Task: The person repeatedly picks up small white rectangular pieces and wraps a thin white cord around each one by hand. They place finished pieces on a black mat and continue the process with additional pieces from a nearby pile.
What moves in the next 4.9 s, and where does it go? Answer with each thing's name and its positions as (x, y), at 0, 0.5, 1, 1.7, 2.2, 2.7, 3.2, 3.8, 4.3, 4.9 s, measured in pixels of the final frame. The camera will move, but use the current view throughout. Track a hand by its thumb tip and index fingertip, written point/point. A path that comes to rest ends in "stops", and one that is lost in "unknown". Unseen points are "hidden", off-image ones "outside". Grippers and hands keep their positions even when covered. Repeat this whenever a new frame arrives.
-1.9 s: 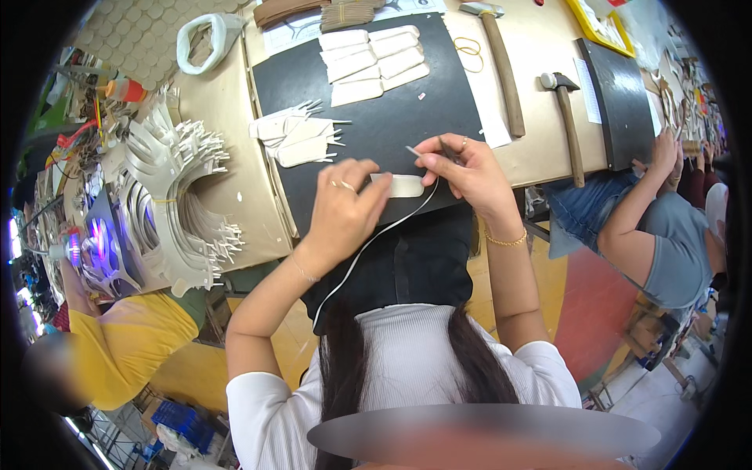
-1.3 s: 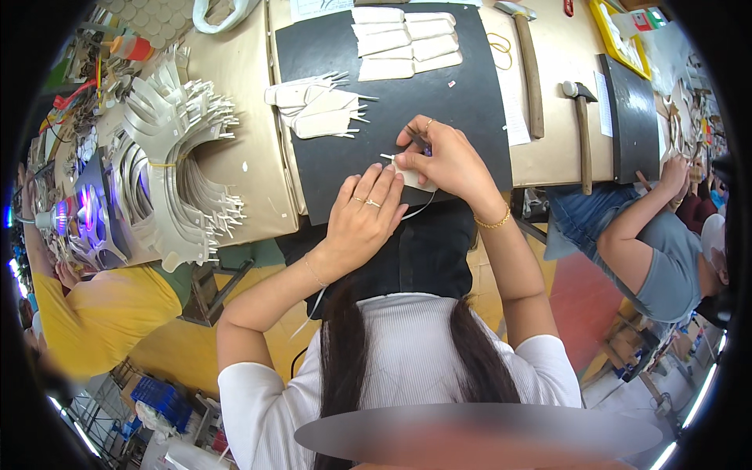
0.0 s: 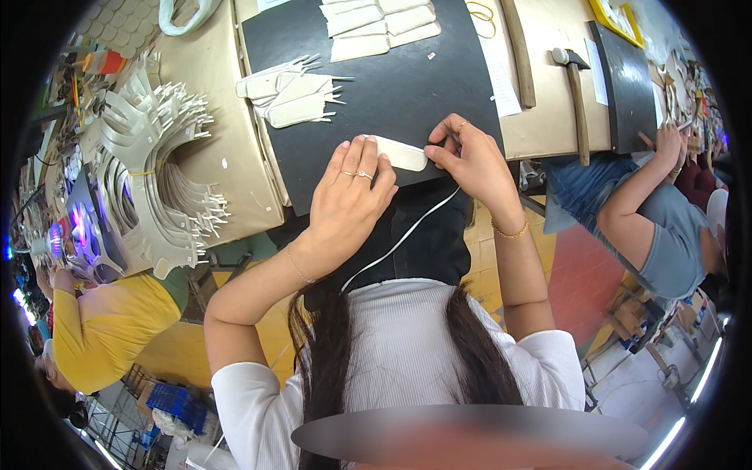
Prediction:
white rounded rectangular piece: (397, 154) (398, 161) (402, 152) (405, 152) (403, 153) (400, 154) (403, 154) (401, 155) (381, 134) (385, 136)
thin white cord: (405, 236) (407, 233) (406, 236) (403, 238) (404, 240) (382, 220) (391, 230) (390, 233) (382, 221) (395, 221)
purple thread snips: (452, 146) (448, 143) (440, 154) (434, 172) (421, 177) (416, 142) (430, 152) (415, 169) (392, 147) (418, 165)
left hand: (388, 187)/(384, 159) (381, 177)/(396, 153) (396, 169)/(399, 143) (396, 168)/(403, 140) (397, 167)/(400, 143) (371, 153)/(381, 129) (387, 152)/(390, 132) (386, 149)/(393, 131) (372, 145)/(376, 119) (375, 146)/(376, 119)
right hand: (428, 149)/(438, 142) (427, 148)/(442, 135) (431, 156)/(432, 139) (437, 166)/(424, 143) (433, 174)/(419, 144) (419, 130)/(401, 112) (414, 151)/(410, 133) (420, 172)/(406, 141) (400, 144)/(385, 121) (428, 164)/(416, 142)

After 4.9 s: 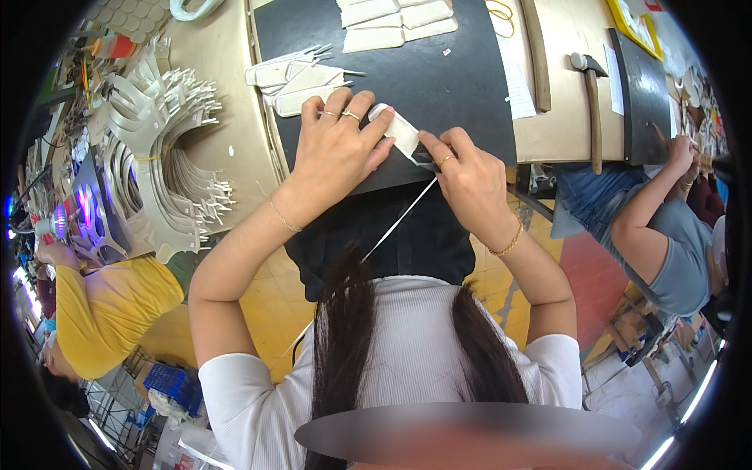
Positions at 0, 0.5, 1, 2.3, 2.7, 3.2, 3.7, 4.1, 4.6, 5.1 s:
white rounded rectangular piece: (396, 130) (399, 130) (397, 129) (364, 119) (363, 120) (384, 126) (397, 131) (405, 130) (403, 129) (392, 146)
thin white cord: (401, 217) (414, 214) (344, 210) (314, 224) (316, 231) (312, 221) (319, 225) (347, 218) (352, 231) (423, 245)
purple thread snips: (428, 162) (463, 157) (431, 138) (515, 108) stops
white paper sheet: hidden hidden hidden (448, 193) (511, 201) hidden hidden hidden hidden hidden
left hand: (385, 140)/(387, 112) (384, 141)/(388, 113) (386, 142)/(389, 115) (345, 132)/(355, 99) (343, 131)/(352, 98) (367, 139)/(374, 107) (382, 145)/(387, 113) (382, 139)/(395, 114) (385, 137)/(397, 114) (384, 145)/(383, 124)
right hand: (438, 161)/(427, 139) (428, 131)/(418, 129) (404, 135)/(421, 128) (441, 214)/(441, 204) (525, 189)/(526, 196) unknown

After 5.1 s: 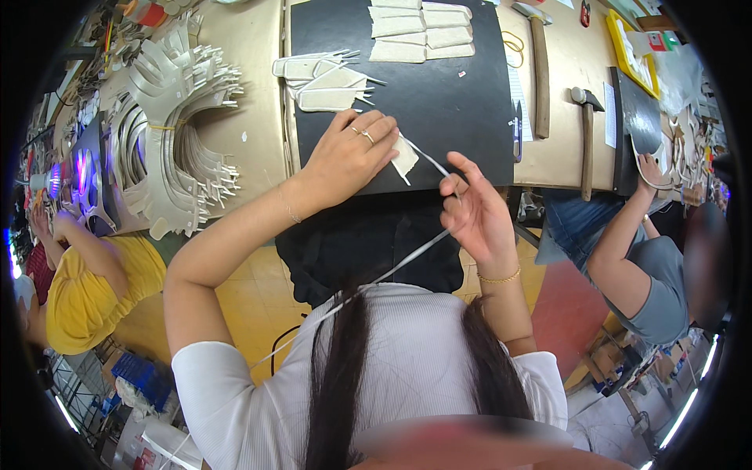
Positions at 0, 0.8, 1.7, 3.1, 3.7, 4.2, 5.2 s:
white rounded rectangular piece: (401, 154) (401, 154) (399, 155) (394, 147) (394, 147) (382, 149) (305, 88)
thin white cord: (421, 250) (415, 253) (405, 257) (406, 191) (408, 194) (394, 241) (382, 188)
purple thread snips: (517, 132) (517, 132) (517, 132) (481, 184) (433, 179) (414, 153) (553, 123)
left hand: (392, 153)/(395, 133) (389, 155)/(395, 136) (382, 162)/(400, 140) (401, 204)/(387, 201) (399, 212)/(386, 207) (380, 254)/(370, 248) (378, 208)/(372, 203)
right hand: (476, 168)/(454, 158) (427, 173)/(428, 158) (428, 191)/(419, 161) (465, 188)/(477, 170) (431, 189)/(443, 173) (389, 160)/(410, 140) (449, 144)/(448, 131)

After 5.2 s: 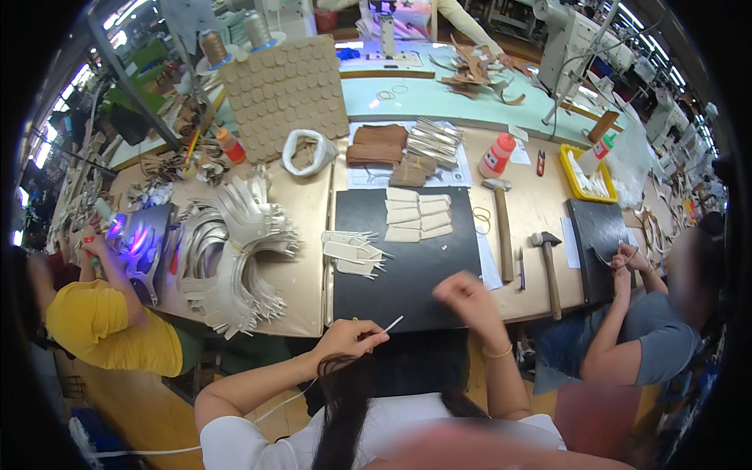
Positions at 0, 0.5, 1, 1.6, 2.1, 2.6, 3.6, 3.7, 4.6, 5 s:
thin white cord: (389, 327) (356, 313) (172, 463) (171, 459) (307, 386) (375, 341) (411, 334) (411, 334) (397, 337) (396, 338)
left hand: (385, 339)/(381, 338) (354, 340)/(339, 309) unknown
right hand: (437, 294)/(437, 285) (380, 287)/(373, 291) (407, 268)/(397, 267) (451, 276)/(442, 278) (532, 237)/(524, 240) (589, 284)/(585, 275) (515, 276)/(513, 272) (515, 277)/(514, 272) (503, 277)/(500, 273) (500, 280)/(497, 274)

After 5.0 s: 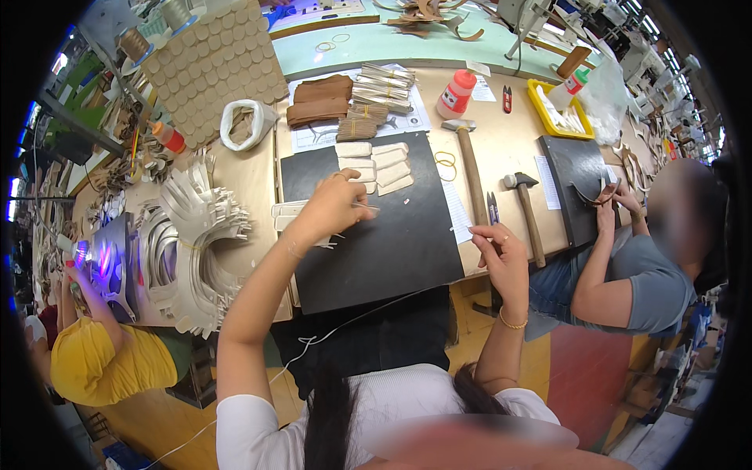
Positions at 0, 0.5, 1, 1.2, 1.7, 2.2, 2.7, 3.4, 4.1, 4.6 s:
white rounded rectangular piece: (356, 206) (391, 262) (391, 262) (389, 262) (385, 261) (391, 264) (393, 263) (398, 269) (403, 269) (396, 277)
thin white cord: (370, 313) (421, 252) (388, 250) (383, 247) (381, 250) (388, 254) (394, 258) (417, 262) (410, 262) (343, 315)
left hand: (374, 218)/(358, 208) (398, 287)/(398, 263) (396, 299)/(392, 273) (396, 299)/(393, 274) (385, 289)/(390, 272) (383, 289)/(389, 273) (384, 290)/(390, 272) (387, 278)/(404, 262) (396, 278)/(403, 261) (389, 270)/(400, 257)
right hand: (474, 236)/(470, 229) (428, 258)/(422, 251) (396, 252)/(399, 253) (393, 251)/(395, 248) (392, 261)/(391, 251) (410, 273)/(401, 257) (427, 282)/(412, 263) (424, 269)/(421, 254) (427, 284)/(413, 262) (430, 283)/(415, 263)

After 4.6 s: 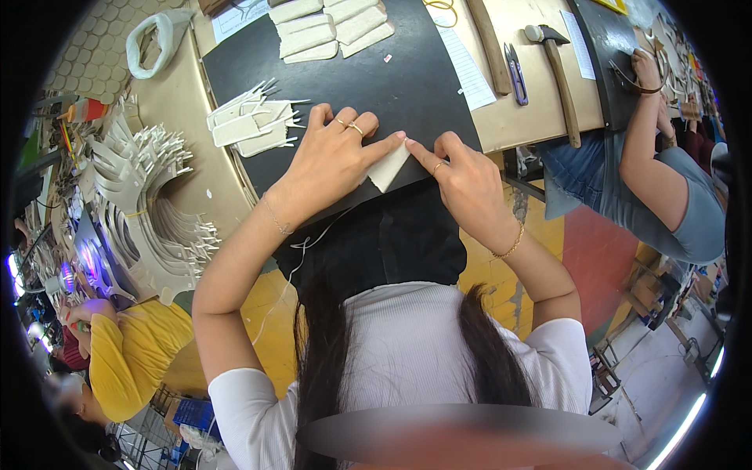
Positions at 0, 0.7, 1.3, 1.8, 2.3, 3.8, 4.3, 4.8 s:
white rounded rectangular piece: (389, 166) (393, 157) (391, 161) (390, 159) (391, 158) (368, 151) stops
thin white cord: (329, 227) (401, 128) (403, 153) (382, 195) (403, 131) (375, 146) (396, 162) (409, 173)
left hand: (378, 154)/(391, 135) (373, 163)/(375, 136) (374, 168)/(376, 140) (375, 165)/(377, 138) (377, 165)/(376, 140) (359, 163)/(354, 138) (355, 171)/(371, 145) (364, 166)/(375, 129)
right hand: (436, 167)/(413, 142) (426, 135)/(421, 120) (417, 172)/(418, 160) (415, 182)/(408, 153) (394, 132)/(394, 125) (402, 169)/(394, 155) (414, 176)/(402, 165) (483, 91)/(486, 72)

